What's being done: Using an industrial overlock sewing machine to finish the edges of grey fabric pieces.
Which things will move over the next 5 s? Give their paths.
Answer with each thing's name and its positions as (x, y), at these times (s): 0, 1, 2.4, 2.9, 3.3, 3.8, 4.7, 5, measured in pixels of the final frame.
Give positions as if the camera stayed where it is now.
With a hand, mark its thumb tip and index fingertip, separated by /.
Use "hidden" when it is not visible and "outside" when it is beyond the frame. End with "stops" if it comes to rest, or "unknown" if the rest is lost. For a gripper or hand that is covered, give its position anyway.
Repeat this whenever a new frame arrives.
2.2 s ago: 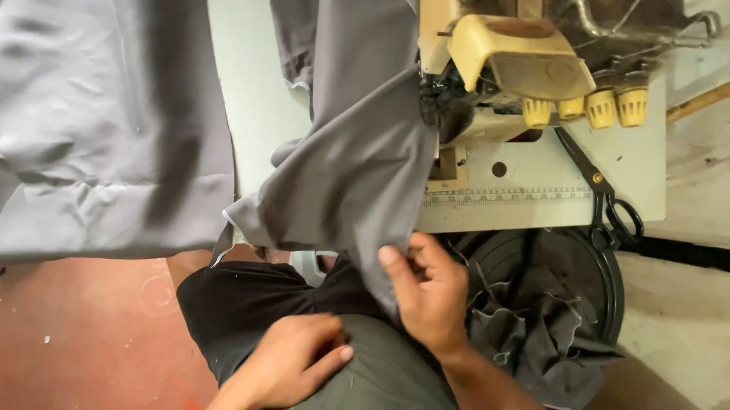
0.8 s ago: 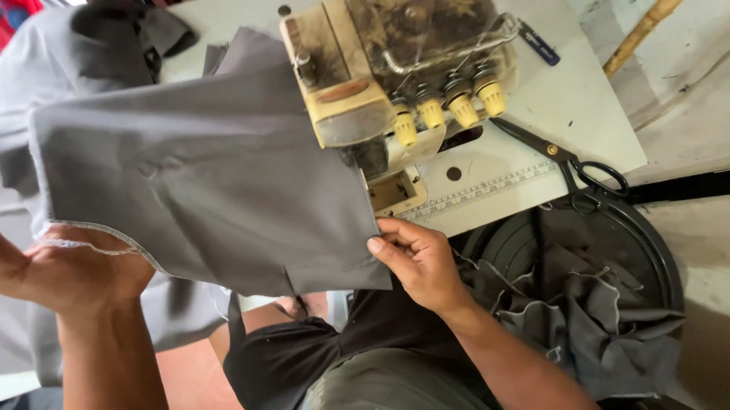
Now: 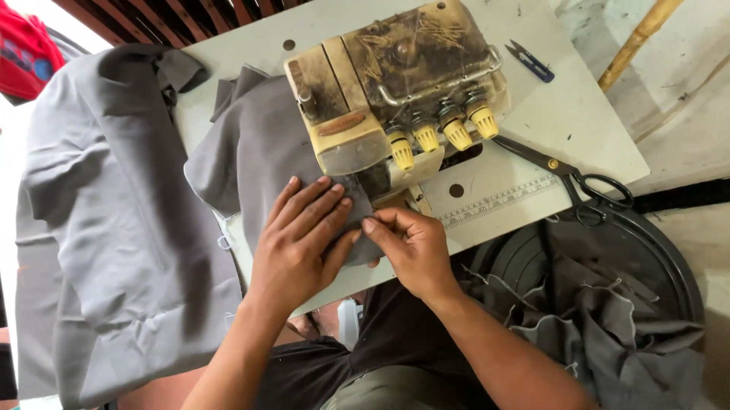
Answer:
grey fabric piece: (274, 154) (194, 172) (256, 230) (303, 343) hidden hidden hidden hidden
grey fabric piece: (125, 216) (125, 216) (125, 216) (125, 216) (135, 245) (261, 279) (276, 269) (327, 226)
left hand: (361, 227)/(351, 203) (293, 211)/(262, 197) (290, 264)/(280, 260) outside/(395, 378) (205, 354)/(208, 359) unknown
right hand: (366, 221)/(365, 228) (515, 161)/(529, 132) (498, 144)/(493, 132) (413, 396)/(405, 380) (522, 305)/(524, 274) (295, 330)/(291, 303) (350, 326)/(350, 293) (342, 264)/(339, 253)

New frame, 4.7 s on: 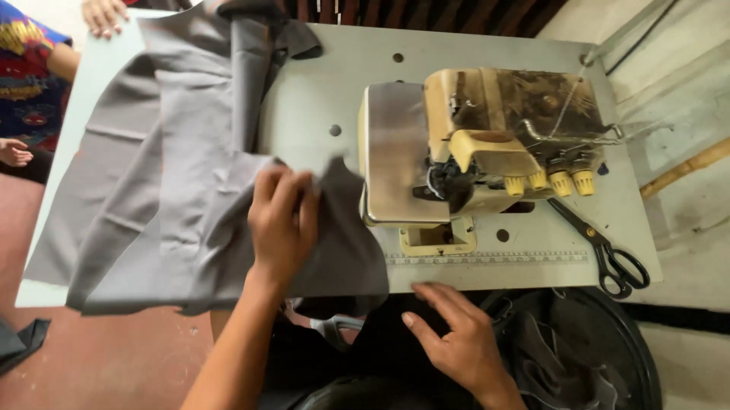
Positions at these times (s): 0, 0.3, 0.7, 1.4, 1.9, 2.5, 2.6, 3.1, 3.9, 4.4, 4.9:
grey fabric piece: (319, 245) (397, 220) (367, 233) (370, 229) (380, 231) (352, 243) (347, 244) (346, 239) (369, 212) (342, 218) (350, 199)
left hand: (310, 185)/(312, 178) (412, 207)/(429, 192) (440, 227)/(447, 205) (448, 224)/(444, 188) (330, 331)/(313, 338) (258, 351)/(254, 368) (246, 351)/(240, 372) (246, 311)/(247, 290) (314, 317)/(307, 310) (255, 257)/(249, 233) (246, 166)/(258, 152)
right hand: (407, 314)/(412, 285) (418, 256)/(411, 247) (423, 278)/(433, 301) (428, 267)/(429, 286) (431, 257)/(444, 280) (431, 252)/(455, 276) (435, 251)/(449, 274) (439, 243)/(452, 266) (444, 245)/(444, 257) (446, 248)/(444, 260) (445, 251)/(447, 268)

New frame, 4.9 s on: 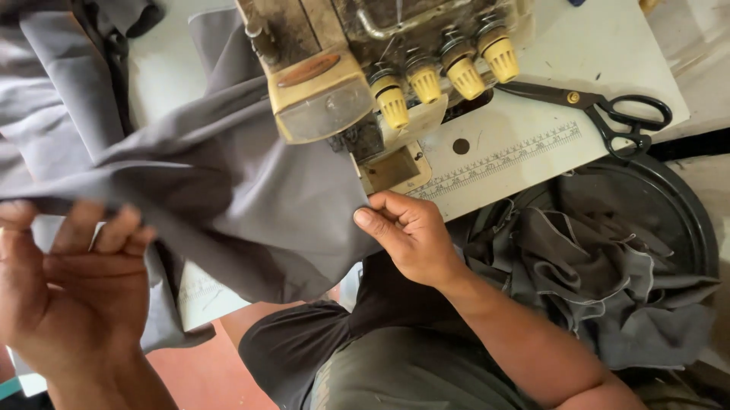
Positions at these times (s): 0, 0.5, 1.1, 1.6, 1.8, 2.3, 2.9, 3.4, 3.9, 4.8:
grey fabric piece: (245, 188) (251, 161) (234, 150) (227, 153) (228, 152) (211, 145) (196, 109) (159, 150) (137, 177) (196, 166)
large black scissors: (581, 100) (581, 100) (581, 100) (581, 100) (581, 100) (581, 100) (581, 100) (568, 103) (585, 167) (550, 174)
left hand: (18, 245)/(37, 214) (323, 230)/(319, 206) (334, 213)/(325, 187) (338, 214)/(326, 184) (339, 220)/(329, 185) (329, 195)/(316, 167) (318, 165)/(292, 106) (269, 133)/(237, 79) (270, 225)/(250, 234) (234, 219)/(226, 204)
right hand: (358, 215)/(371, 231) (359, 219)/(377, 237) (358, 222)/(369, 238) (360, 221)/(362, 233) (359, 221)/(364, 234) (352, 204)/(349, 209) (349, 174)/(360, 165) (519, 128)/(529, 113) (525, 154)/(529, 130) (505, 168)/(524, 160)

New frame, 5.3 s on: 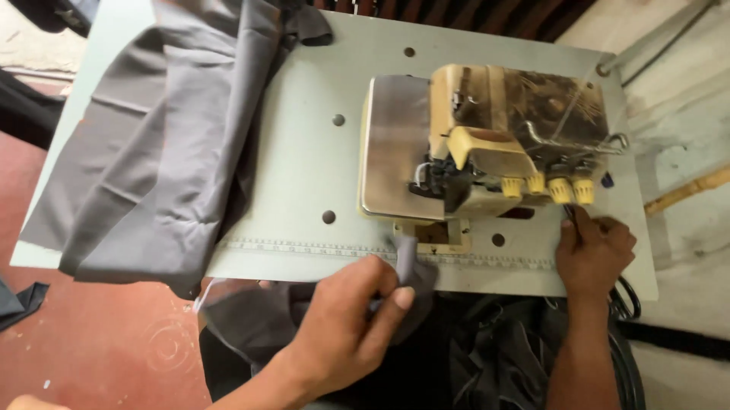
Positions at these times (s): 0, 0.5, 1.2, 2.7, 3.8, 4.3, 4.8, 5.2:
grey fabric piece: (297, 313) (392, 281) (384, 234) (374, 228) (373, 201) (366, 208) (359, 202) (357, 183)
left hand: (405, 293)/(383, 305) (351, 273)/(333, 267) (430, 251)/(438, 218) (319, 325)/(302, 338) (281, 325)/(274, 313) (260, 274)/(252, 289) (287, 194)/(256, 177) (302, 102)/(288, 80)
right hand: (567, 222)/(580, 207) (423, 329)/(406, 304) (417, 274)/(406, 272) (424, 246)/(452, 273) (423, 249)/(435, 276) (424, 250)/(440, 278) stops

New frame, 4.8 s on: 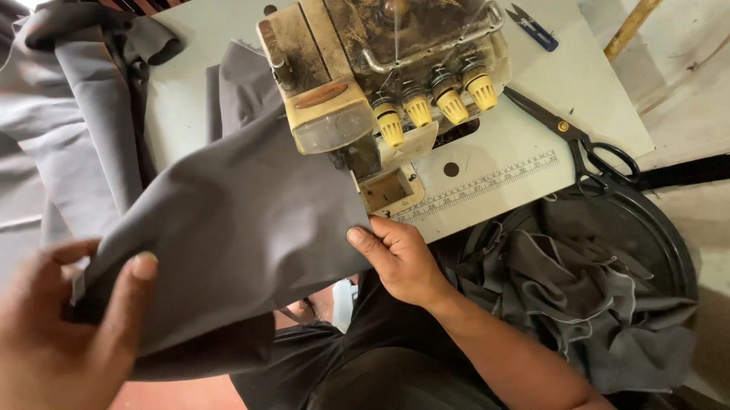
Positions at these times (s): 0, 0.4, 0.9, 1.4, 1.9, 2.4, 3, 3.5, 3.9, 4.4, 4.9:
grey fabric piece: (245, 222) (226, 207) (206, 192) (243, 178) (223, 176) (195, 197) (169, 253) (154, 257) (193, 246) (212, 238) (220, 237)
large black scissors: (568, 131) (568, 131) (568, 131) (568, 131) (568, 131) (571, 145) (540, 207) (466, 191) (414, 226) (414, 239) (411, 235)
left hand: (146, 262)/(110, 258) (103, 156)/(73, 140) (102, 40)/(77, 21) (356, 231)/(357, 211) (334, 250)/(341, 197) (309, 227)/(309, 153) (278, 250)/(277, 222) (275, 253)/(281, 241) (308, 244)/(309, 211) (347, 234)/(319, 196) (359, 224)/(327, 180)
right hand: (352, 233)/(383, 253) (356, 235)/(384, 256) (362, 234)/(394, 256) (359, 219)/(346, 230) (352, 205)/(335, 225) (503, 133)/(521, 110) (437, 202)/(447, 183) (318, 199)/(324, 188) (353, 244)/(354, 235) (373, 232)/(361, 245) (367, 225)/(370, 242)

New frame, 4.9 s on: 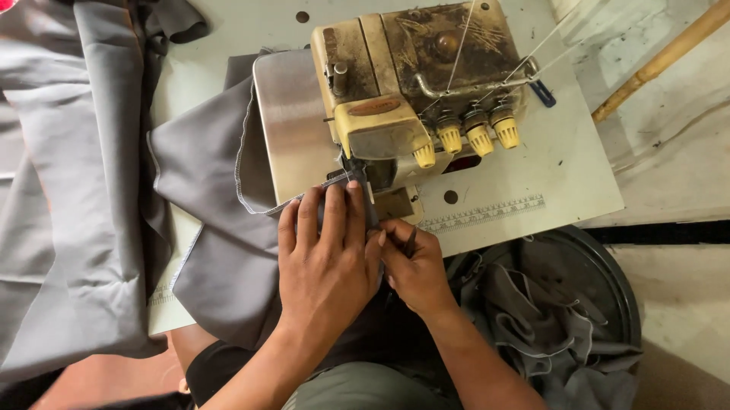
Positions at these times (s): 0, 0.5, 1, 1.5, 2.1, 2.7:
grey fabric piece: (234, 222) (271, 223) (288, 245) (276, 245) (269, 195) (287, 153)
large black scissors: (408, 251) (415, 243) (420, 238) (425, 242) (439, 253) (447, 236)
left hand: (378, 230)/(354, 183) (246, 275)/(207, 265) unknown
right hand: (375, 233)/(376, 250) (373, 236)/(372, 245) (377, 235)/(375, 243) (376, 239)/(375, 244) (379, 245)/(378, 250) (381, 226)/(377, 233)

